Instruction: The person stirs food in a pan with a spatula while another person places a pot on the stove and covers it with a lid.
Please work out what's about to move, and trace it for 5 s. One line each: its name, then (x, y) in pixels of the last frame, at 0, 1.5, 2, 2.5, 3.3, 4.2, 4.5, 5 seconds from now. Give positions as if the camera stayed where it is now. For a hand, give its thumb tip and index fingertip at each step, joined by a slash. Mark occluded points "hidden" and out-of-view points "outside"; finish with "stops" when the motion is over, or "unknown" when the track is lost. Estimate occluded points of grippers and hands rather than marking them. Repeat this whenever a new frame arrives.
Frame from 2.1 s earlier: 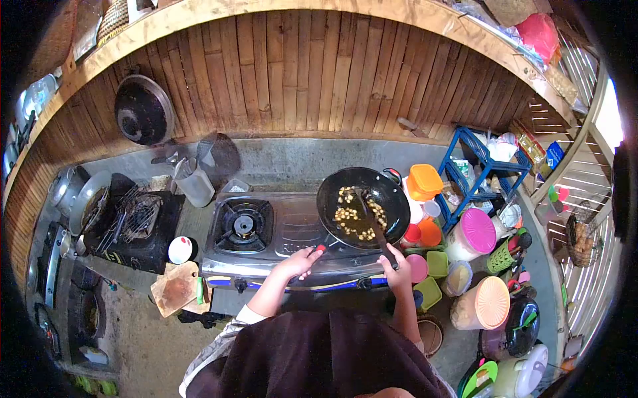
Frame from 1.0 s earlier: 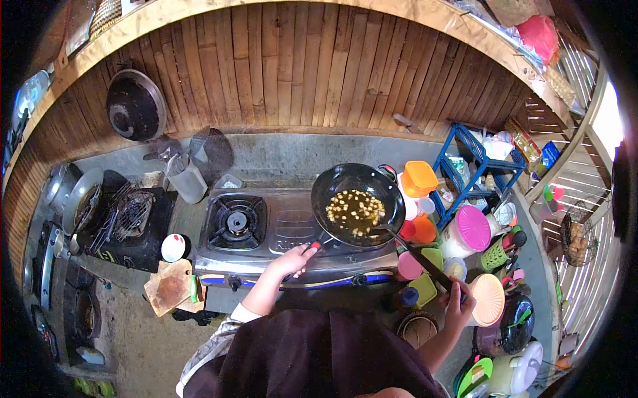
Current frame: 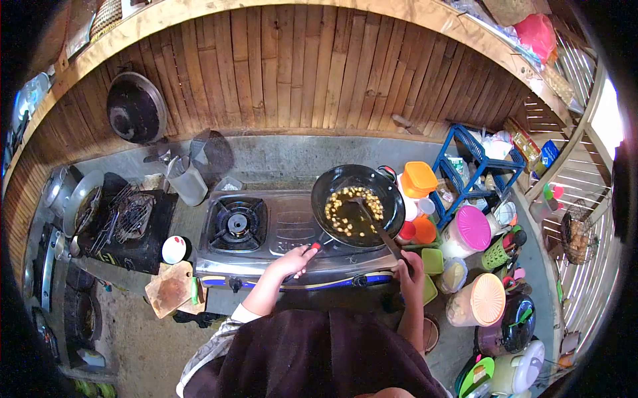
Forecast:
long dark-handled spatula: (381, 231) (404, 258) (410, 258) (397, 252) (373, 210) (397, 238) (409, 254) (397, 249)
right hand: (400, 260)/(403, 249) (440, 284)/(437, 277) (452, 285)/(447, 279) (426, 284)/(425, 275) (388, 239)/(391, 227) (421, 266)/(417, 263) (446, 274)/(438, 273) (429, 272)/(422, 273)

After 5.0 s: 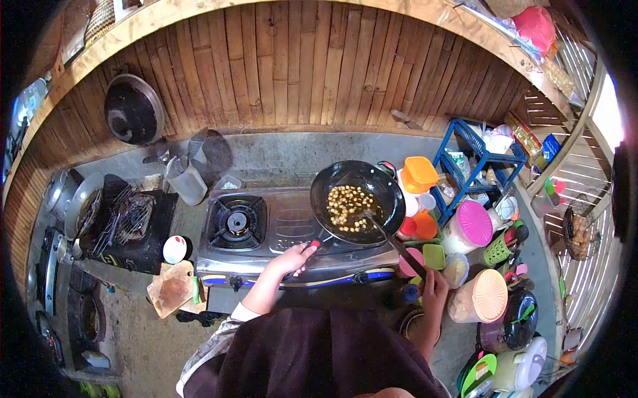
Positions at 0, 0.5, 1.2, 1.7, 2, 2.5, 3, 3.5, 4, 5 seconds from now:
long dark-handled spatula: (397, 246) (369, 215) (377, 226) (394, 251) (405, 256) (395, 233) (378, 207) (378, 206) (387, 220) (409, 256)
right hand: (430, 268)/(422, 269) (396, 238)/(391, 234) (399, 245)/(396, 238) (435, 264)/(425, 265) (444, 270)/(435, 269) (416, 253)/(413, 247) (393, 234)/(394, 225) (392, 233)/(393, 224) (404, 246)/(404, 237) (454, 272)/(442, 272)

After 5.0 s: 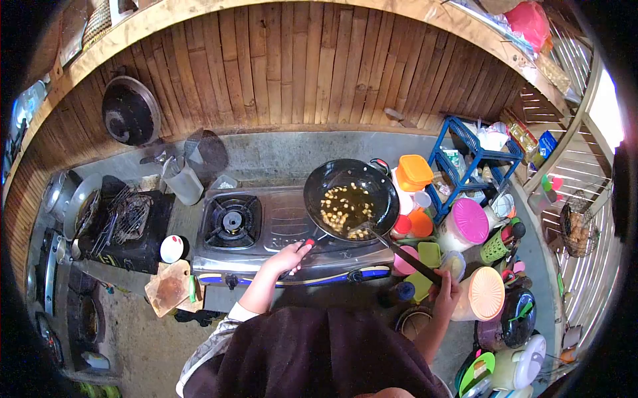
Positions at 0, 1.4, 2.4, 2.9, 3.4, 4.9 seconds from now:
long dark-handled spatula: (402, 254) (370, 225) (365, 202) (363, 202) (363, 219) (388, 208)
right hand: (448, 269)/(436, 270) (387, 253)/(390, 236) (378, 226)/(382, 216) (376, 226)/(379, 216) (382, 241)/(385, 230) (402, 235)/(404, 221)

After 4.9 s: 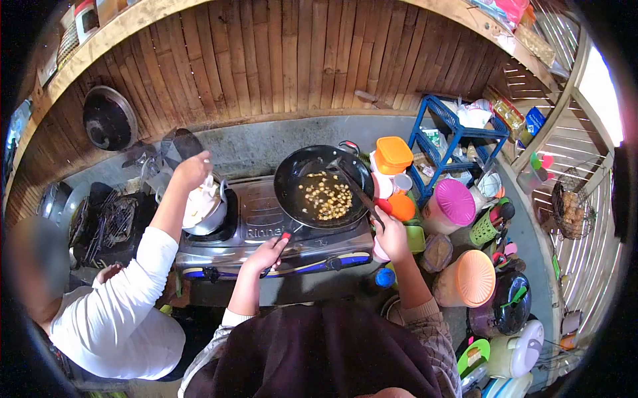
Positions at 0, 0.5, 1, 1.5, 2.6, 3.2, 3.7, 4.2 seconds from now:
long dark-handled spatula: (359, 192) (371, 214) (383, 233) (383, 230) (365, 210) (392, 235) (390, 234) (353, 218)
right hand: (376, 220)/(377, 205) (386, 237)/(388, 222) (404, 256)/(404, 244) (406, 254)/(405, 244) (379, 233)/(381, 222) (419, 257)/(419, 245) (417, 255)/(416, 243) (373, 240)/(375, 227)

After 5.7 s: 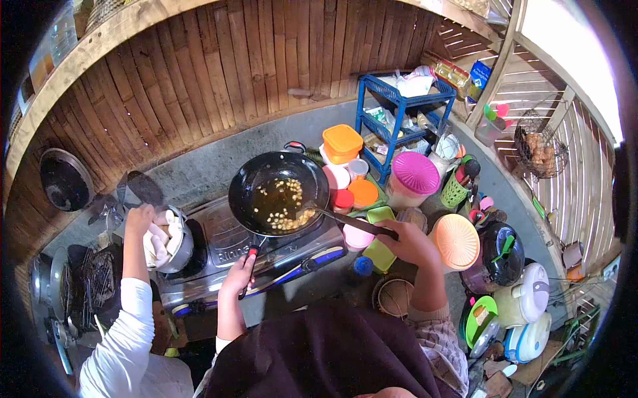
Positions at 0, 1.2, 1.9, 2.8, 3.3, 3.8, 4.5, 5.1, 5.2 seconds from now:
long dark-handled spatula: (350, 221) (301, 215) (311, 204) (357, 237) (339, 230) (318, 213) (305, 204) (315, 213) (324, 216)
right hand: (381, 236)/(378, 223) (323, 233)/(323, 220) (328, 223)/(330, 210) (384, 259)/(383, 244) (367, 253)/(366, 240) (338, 237)/(339, 222) (320, 224)/(322, 210) (338, 233)/(338, 218) (347, 234)/(345, 221)

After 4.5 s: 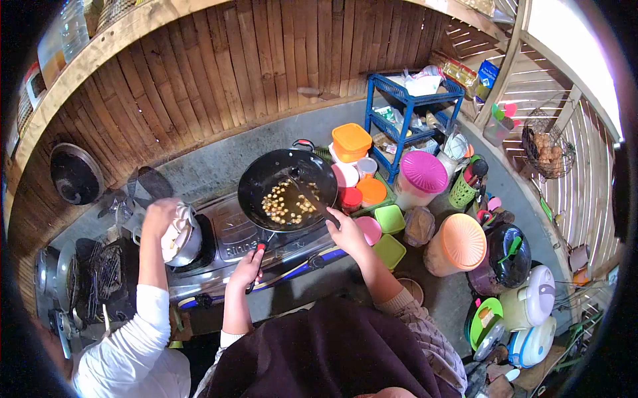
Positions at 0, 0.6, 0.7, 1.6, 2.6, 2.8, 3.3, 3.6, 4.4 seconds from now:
long dark-handled spatula: (313, 200) (323, 209) (332, 212) (330, 201) (316, 198) (322, 202) (351, 223) (367, 223) (336, 204)
right hand: (328, 220)/(329, 206) (345, 229)/(346, 214) (354, 230)/(352, 218) (350, 220)/(350, 204) (330, 215)/(333, 201) (340, 221)/(342, 207) (377, 242)/(377, 229) (398, 245)/(397, 229) (360, 225)/(358, 211)

